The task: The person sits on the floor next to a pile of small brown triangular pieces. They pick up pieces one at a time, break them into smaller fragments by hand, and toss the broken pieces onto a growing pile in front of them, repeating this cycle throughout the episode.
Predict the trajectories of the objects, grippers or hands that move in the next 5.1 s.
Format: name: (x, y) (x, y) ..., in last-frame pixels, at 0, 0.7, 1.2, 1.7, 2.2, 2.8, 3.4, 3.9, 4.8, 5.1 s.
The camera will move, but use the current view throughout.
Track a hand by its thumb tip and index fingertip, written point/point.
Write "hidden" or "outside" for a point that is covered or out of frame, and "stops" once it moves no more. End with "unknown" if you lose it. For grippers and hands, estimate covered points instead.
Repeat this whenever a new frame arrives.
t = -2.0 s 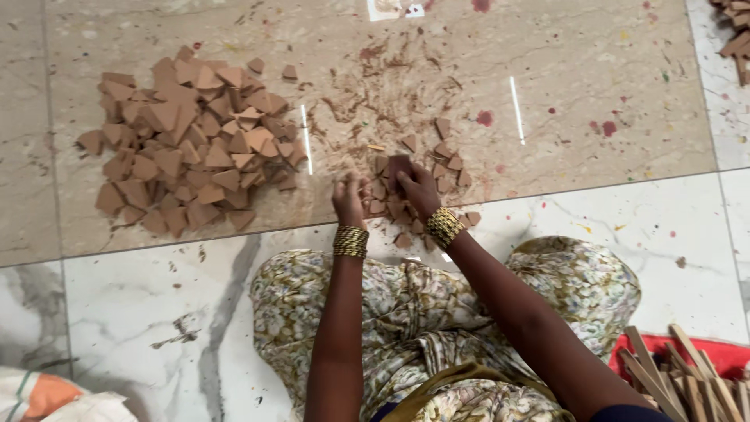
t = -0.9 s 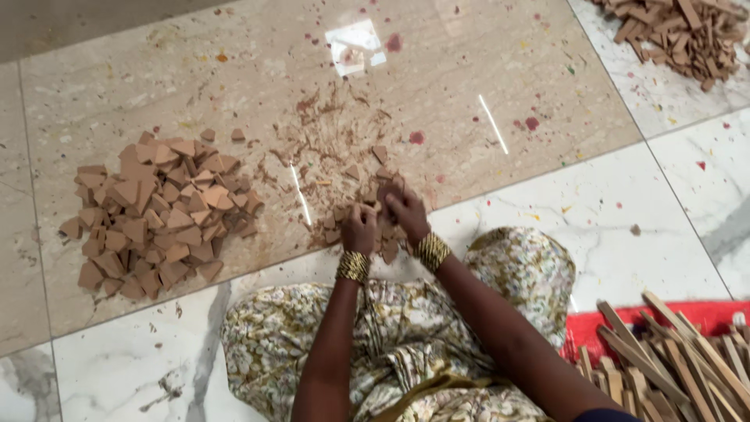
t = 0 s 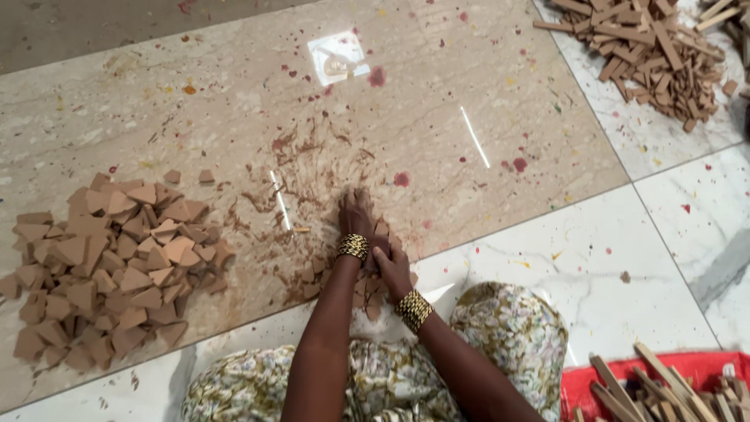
dark brown sandpaper piece: (381, 245) (377, 246) (358, 244) hidden hidden hidden (359, 249) (374, 240) hidden hidden
small brown triangular piece: hidden hidden (344, 255) hidden hidden hidden (340, 273) (349, 263) hidden hidden
left hand: (376, 190)/(369, 171) (356, 220)/(361, 226) (328, 228)/(347, 234) (327, 248)/(351, 250) (322, 235)/(337, 257) (296, 252)/(330, 246) (303, 246)/(339, 233) (311, 244)/(338, 227) (273, 267)/(318, 223) (269, 269)/(325, 226)
right hand: (368, 235)/(366, 232) (365, 239)/(362, 237) (354, 240)/(355, 239) (341, 247)/(354, 252) (332, 269)/(347, 264) (333, 265)/(349, 262) (352, 251)/(361, 248) (374, 240)/(377, 236) (318, 266)/(337, 260) (313, 265)/(327, 256)

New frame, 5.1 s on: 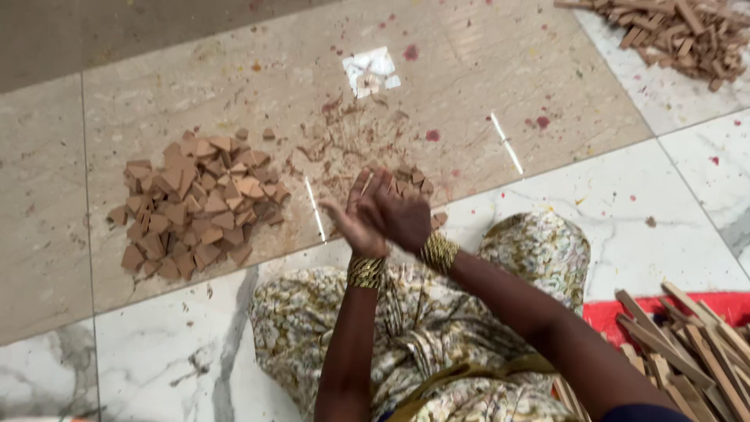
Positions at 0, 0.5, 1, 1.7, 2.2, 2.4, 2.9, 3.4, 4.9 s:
dark brown sandpaper piece: hidden (390, 175) hidden hidden (385, 171) (389, 173) (375, 190) hidden hidden
left hand: (320, 200)/(366, 168) (350, 189)/(365, 169) (342, 185)/(372, 191) (352, 190)/(373, 188) (365, 192)/(384, 198) (356, 188)/(375, 205) (346, 197)/(387, 181) (346, 193)/(379, 169) (334, 210)/(360, 185)
right hand: (357, 195)/(368, 193) (385, 170)/(389, 180) (372, 198)/(378, 193) (366, 196)/(376, 199) (375, 174)/(388, 178) (390, 159)/(389, 167) (366, 197)/(381, 198) (372, 196)/(381, 195) (356, 211)/(368, 212)

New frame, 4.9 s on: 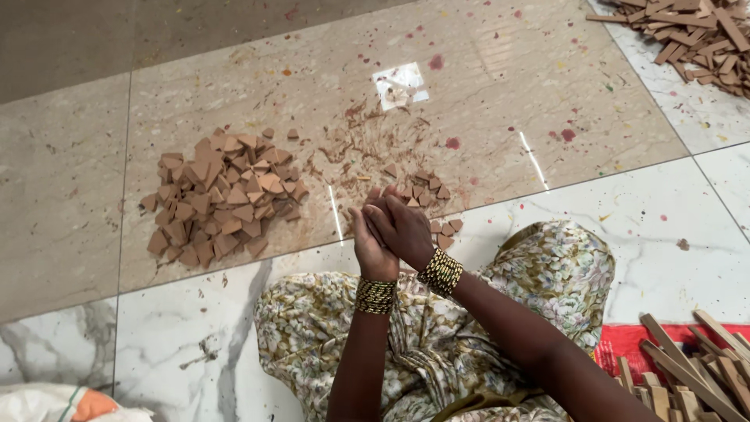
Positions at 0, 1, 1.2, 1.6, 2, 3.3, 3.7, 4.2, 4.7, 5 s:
dark brown sandpaper piece: hidden hidden hidden hidden hidden hidden hidden (404, 164) (419, 166) (427, 167)
left hand: (349, 209)/(377, 187) (359, 212)/(384, 188) (349, 204)/(382, 178) (357, 199)/(380, 178) (360, 201)/(386, 180) (353, 184)/(385, 167) (347, 185)/(375, 168) (368, 187)/(389, 174) (386, 192)/(405, 180) (370, 189)/(387, 178)
right hand: (370, 211)/(382, 213) (383, 204)/(389, 202) (378, 207)/(383, 201) (379, 194)/(383, 192) (383, 193)/(386, 188) (375, 181)/(379, 180) (372, 183)/(374, 179) (403, 156)/(403, 154) (395, 190)/(400, 183) (421, 166)/(422, 163)

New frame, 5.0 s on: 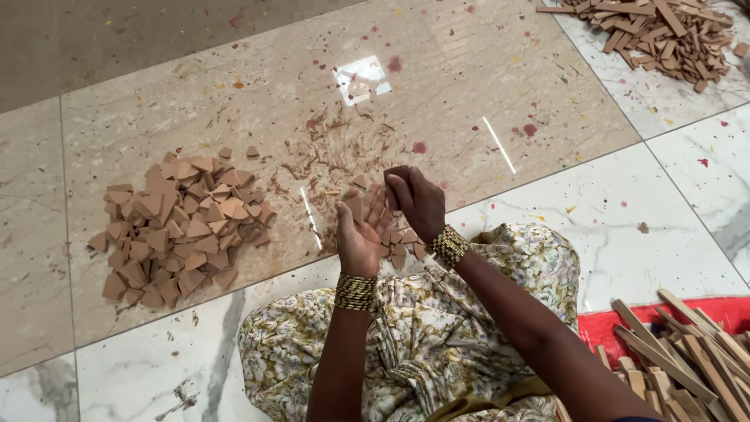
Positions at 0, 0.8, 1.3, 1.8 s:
dark brown sandpaper piece: (396, 178) (371, 207) (380, 195) (388, 191)
left hand: (340, 206)/(356, 192) (345, 200)/(360, 205) (350, 199)/(365, 201) (345, 198)/(373, 198)
right hand: (390, 178)/(391, 175) (363, 199)/(371, 204) (369, 205)/(376, 207) (378, 193)/(386, 200)

